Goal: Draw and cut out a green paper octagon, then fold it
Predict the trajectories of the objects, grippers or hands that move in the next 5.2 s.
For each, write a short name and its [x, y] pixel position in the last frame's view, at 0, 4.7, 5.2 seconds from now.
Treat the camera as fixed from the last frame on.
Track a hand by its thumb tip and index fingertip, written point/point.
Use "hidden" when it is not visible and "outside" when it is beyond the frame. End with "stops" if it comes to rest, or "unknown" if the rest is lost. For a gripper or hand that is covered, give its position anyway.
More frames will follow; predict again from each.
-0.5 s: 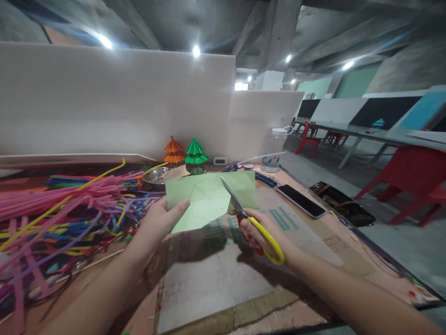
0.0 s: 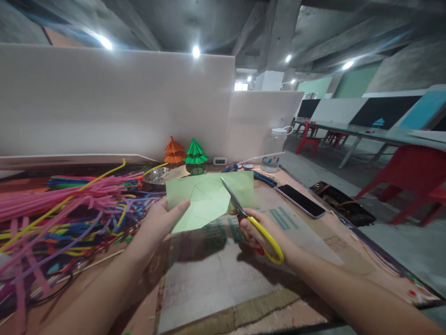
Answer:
light green paper sheet: [206, 197] [194, 193] [195, 194]
left hand: [194, 203]/[188, 204] [194, 204]/[189, 221] unknown

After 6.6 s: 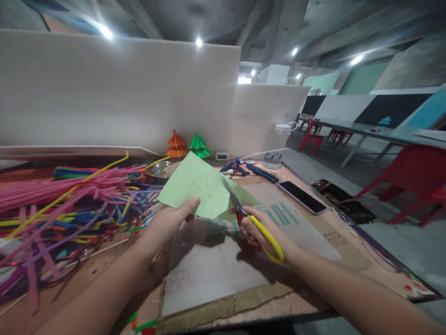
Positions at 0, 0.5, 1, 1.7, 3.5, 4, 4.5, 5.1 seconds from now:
light green paper sheet: [198, 187] [198, 187] [198, 186] [198, 187] [203, 183] [201, 182] [203, 181] [203, 161]
yellow and red handled scissors: [246, 216] [246, 216] [246, 216] [246, 216] [246, 217] [243, 206] [240, 197] [238, 187]
left hand: [198, 197]/[191, 206] [198, 198]/[190, 209] [198, 197]/[190, 208] [198, 198]/[191, 209] [204, 203]/[196, 222] [205, 202]/[196, 223] [207, 197]/[199, 212] [210, 174]/[207, 180]

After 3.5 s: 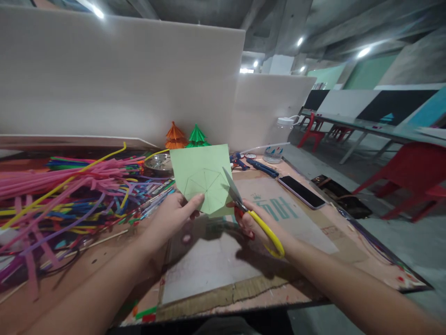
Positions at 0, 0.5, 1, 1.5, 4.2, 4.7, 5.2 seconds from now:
light green paper sheet: [203, 176] [201, 175] [203, 173] [204, 153] [205, 157] stops
yellow and red handled scissors: [246, 210] [243, 200] [241, 190] [239, 181] hidden hidden [240, 187]
left hand: [204, 195]/[196, 215] [205, 194]/[196, 215] [207, 190]/[199, 204] [210, 167]/[207, 173] [210, 172]/[211, 173] stops

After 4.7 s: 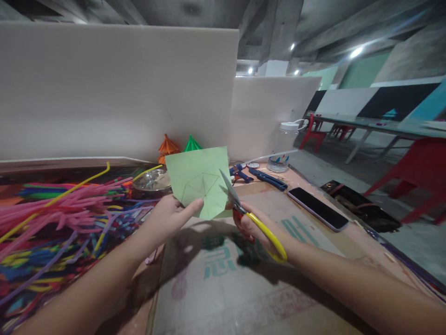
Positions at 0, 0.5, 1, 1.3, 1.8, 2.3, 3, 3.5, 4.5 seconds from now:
left hand: [206, 200]/[207, 198] [206, 199]/[208, 195] [206, 200]/[208, 196] [206, 200]/[209, 198] [207, 200]/[209, 198] [205, 201]/[206, 202] [204, 201]/[205, 203] [205, 200]/[206, 203] [195, 183]/[190, 182]

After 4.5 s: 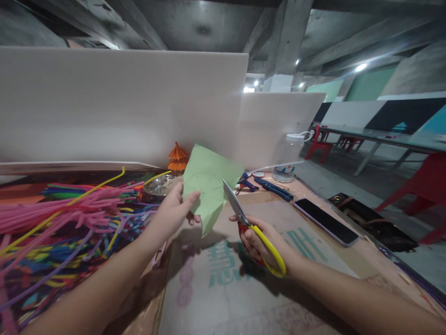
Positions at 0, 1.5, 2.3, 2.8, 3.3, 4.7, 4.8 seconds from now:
light green paper sheet: [210, 182] [217, 191] stops
left hand: [205, 189]/[199, 189] [207, 194]/[200, 205] stops

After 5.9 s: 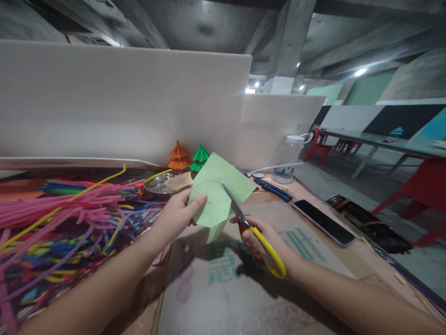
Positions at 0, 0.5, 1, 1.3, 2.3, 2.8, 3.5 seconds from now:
light green paper sheet: [217, 191] [217, 191] [221, 187] [212, 176] [206, 185] [225, 191] [225, 194]
left hand: [210, 196]/[204, 205] [210, 195]/[204, 204] [216, 207]/[206, 213] [205, 187]/[199, 192] [192, 178]/[186, 181] [213, 194]/[205, 202] [211, 196]/[204, 209]
right hand: [240, 230]/[231, 224] [237, 232]/[231, 224] [237, 230]/[233, 221] [239, 229]/[230, 222] [246, 233]/[228, 231] [249, 230]/[232, 225] [249, 234]/[232, 227]

